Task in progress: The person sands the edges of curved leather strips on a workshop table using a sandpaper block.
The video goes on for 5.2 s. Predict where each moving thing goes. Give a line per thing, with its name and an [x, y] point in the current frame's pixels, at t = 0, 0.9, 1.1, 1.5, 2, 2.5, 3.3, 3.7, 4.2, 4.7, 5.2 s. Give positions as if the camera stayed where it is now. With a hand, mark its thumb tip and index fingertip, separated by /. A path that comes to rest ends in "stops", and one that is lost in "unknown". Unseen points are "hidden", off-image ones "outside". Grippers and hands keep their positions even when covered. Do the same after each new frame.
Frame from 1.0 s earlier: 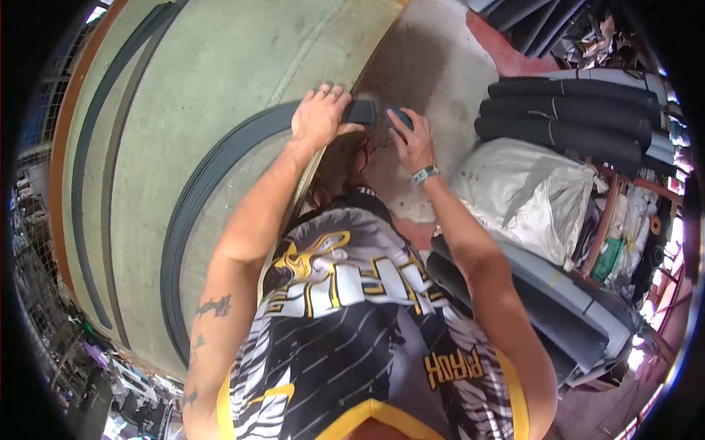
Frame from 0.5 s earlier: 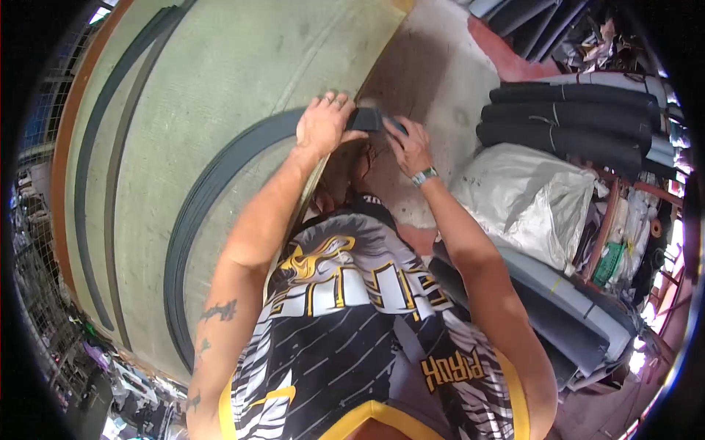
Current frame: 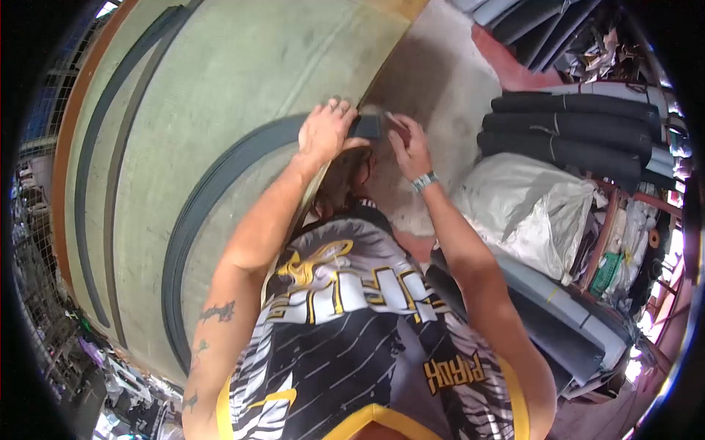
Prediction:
thick bundle of dark leather strips: [217, 179] [204, 175] [184, 189] [144, 221] [171, 187] [186, 172] [199, 246] [200, 241] [207, 226] [206, 228] [199, 245]
small blue-gray sandpaper block: [392, 122] [386, 108] [368, 100] [356, 75] [415, 74] [328, 48] [313, 62] [236, 189] [262, 136] [325, 70] [331, 46]
left hand: [366, 147]/[353, 116] [354, 147]/[335, 112] [340, 134]/[314, 92] [283, 129]/[241, 82] [323, 67]/[284, 49] [321, 82]/[295, 63] [230, 211]/[200, 202] [225, 218]/[200, 212] stops
right hand: [390, 140]/[388, 121] [389, 127]/[391, 106] [371, 123]/[368, 90] [353, 100]/[357, 74] [407, 78]/[410, 63] [322, 61]/[326, 43] [310, 67]/[309, 48] [240, 196]/[217, 182] [248, 149]/[237, 130] [298, 78]/[294, 65] [316, 52]/[322, 43]

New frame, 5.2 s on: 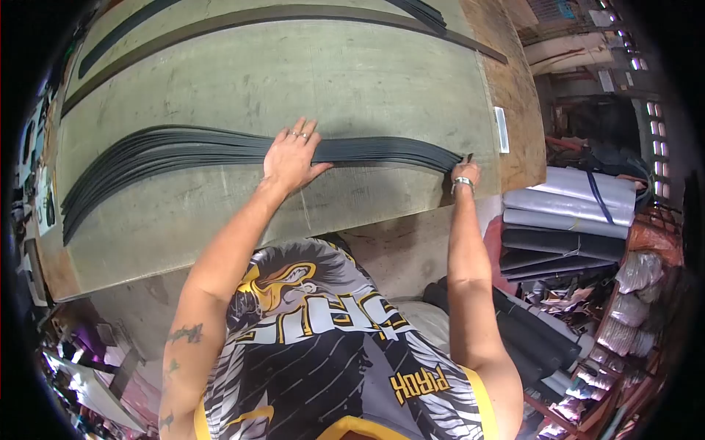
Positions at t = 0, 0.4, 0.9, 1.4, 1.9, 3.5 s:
thick bundle of dark leather strips: [275, 150] [280, 150] [285, 151] stops
small blue-gray sandpaper block: [467, 163] [455, 166] [456, 167] [456, 167] [421, 161] [456, 172]
right hand: [460, 156]/[464, 154] [440, 167]/[446, 155] [447, 165]/[449, 155] [444, 167]/[451, 156] [403, 160]/[413, 140] [432, 153]/[439, 141]

